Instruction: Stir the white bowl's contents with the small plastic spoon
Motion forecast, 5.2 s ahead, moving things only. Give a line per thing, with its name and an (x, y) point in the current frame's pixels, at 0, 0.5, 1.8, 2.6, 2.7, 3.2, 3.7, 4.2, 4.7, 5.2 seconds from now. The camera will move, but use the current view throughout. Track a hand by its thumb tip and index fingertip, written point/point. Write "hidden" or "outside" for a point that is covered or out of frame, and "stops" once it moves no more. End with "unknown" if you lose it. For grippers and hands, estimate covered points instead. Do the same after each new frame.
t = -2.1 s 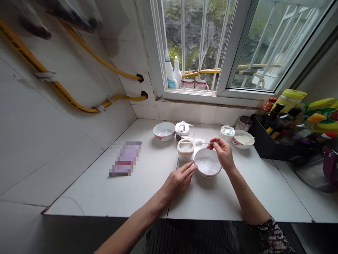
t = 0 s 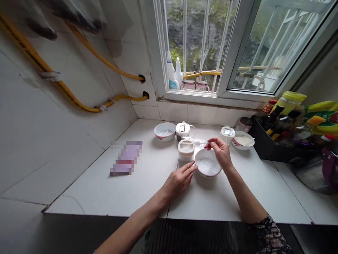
small white plastic spoon: (202, 143) (202, 143) (212, 158) (209, 151) (205, 145) (201, 144) (206, 160) (209, 157) (209, 158) (204, 147)
right hand: (210, 142)/(208, 142) (210, 143)/(208, 143) (216, 152)/(214, 154) (218, 145)/(215, 146) (216, 141)/(213, 142) (210, 144)/(205, 145) (211, 155)/(207, 160) (217, 151)/(213, 154) (215, 153)/(212, 157) (214, 144)/(211, 145)

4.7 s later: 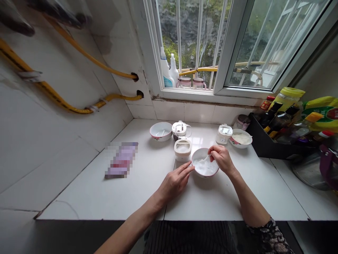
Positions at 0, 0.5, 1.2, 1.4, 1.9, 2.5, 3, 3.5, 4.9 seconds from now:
small white plastic spoon: (206, 158) (201, 146) (205, 157) (202, 160) (206, 157) (206, 156) (202, 149) (198, 143) (198, 143)
right hand: (212, 152)/(209, 157) (211, 143)/(208, 144) (212, 152)/(209, 155) (208, 155)/(204, 159) (214, 151)/(210, 152) (213, 151)/(209, 153) (211, 145)/(209, 146) (207, 143)/(203, 144) (207, 140)/(205, 141)

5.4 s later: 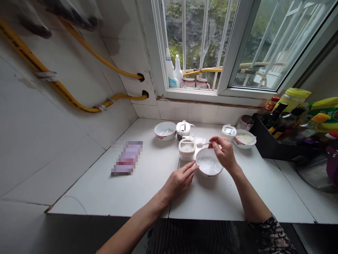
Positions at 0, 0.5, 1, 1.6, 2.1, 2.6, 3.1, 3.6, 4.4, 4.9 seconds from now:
small white plastic spoon: (204, 144) (208, 159) (210, 160) (211, 157) (210, 157) (200, 140) (207, 147) (204, 157) (209, 151) (194, 145)
right hand: (213, 142)/(208, 143) (213, 154)/(210, 157) (215, 154)/(212, 157) (218, 151)/(215, 152) (218, 151)/(215, 152) (210, 138)/(207, 139) (213, 141)/(210, 144) (209, 151)/(205, 155) (218, 146)/(215, 146) (202, 146)/(197, 147)

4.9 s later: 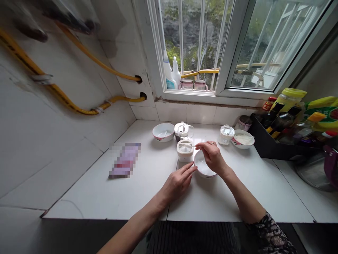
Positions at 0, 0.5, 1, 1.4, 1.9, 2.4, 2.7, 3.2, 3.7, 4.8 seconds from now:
small white plastic spoon: (192, 146) (208, 158) (207, 159) (205, 158) (206, 157) (198, 141) (196, 143) (204, 160) (206, 157) (193, 145)
right hand: (200, 147)/(195, 148) (213, 151)/(210, 156) (213, 151)/(210, 154) (212, 152)/(208, 154) (213, 150)/(210, 152) (209, 141)/(206, 141) (205, 146)/(199, 147) (209, 153)/(206, 158) (213, 152)/(209, 155) (202, 147)/(197, 148)

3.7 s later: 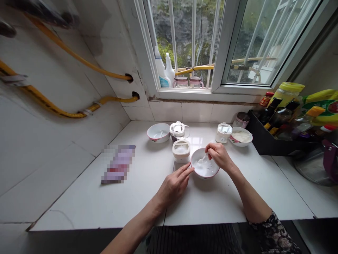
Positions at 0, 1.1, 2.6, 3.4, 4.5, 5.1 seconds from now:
small white plastic spoon: (204, 157) (189, 145) (202, 149) (208, 155) (203, 150) (194, 143)
right hand: (210, 151)/(207, 155) (198, 147)/(193, 149) (211, 144)/(208, 145) (214, 147)/(211, 152) (212, 144)/(209, 145) (204, 144)/(199, 146)

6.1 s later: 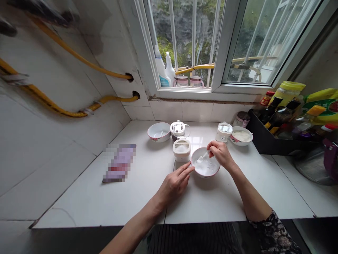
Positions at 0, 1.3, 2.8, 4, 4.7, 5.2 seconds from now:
small white plastic spoon: (204, 156) (191, 144) (203, 148) (202, 159) (202, 158) (204, 155)
right hand: (211, 149)/(207, 152) (199, 144)/(195, 146) (211, 144)/(209, 145) (207, 154)/(204, 159) (208, 152)/(205, 154) (211, 148)/(208, 150)

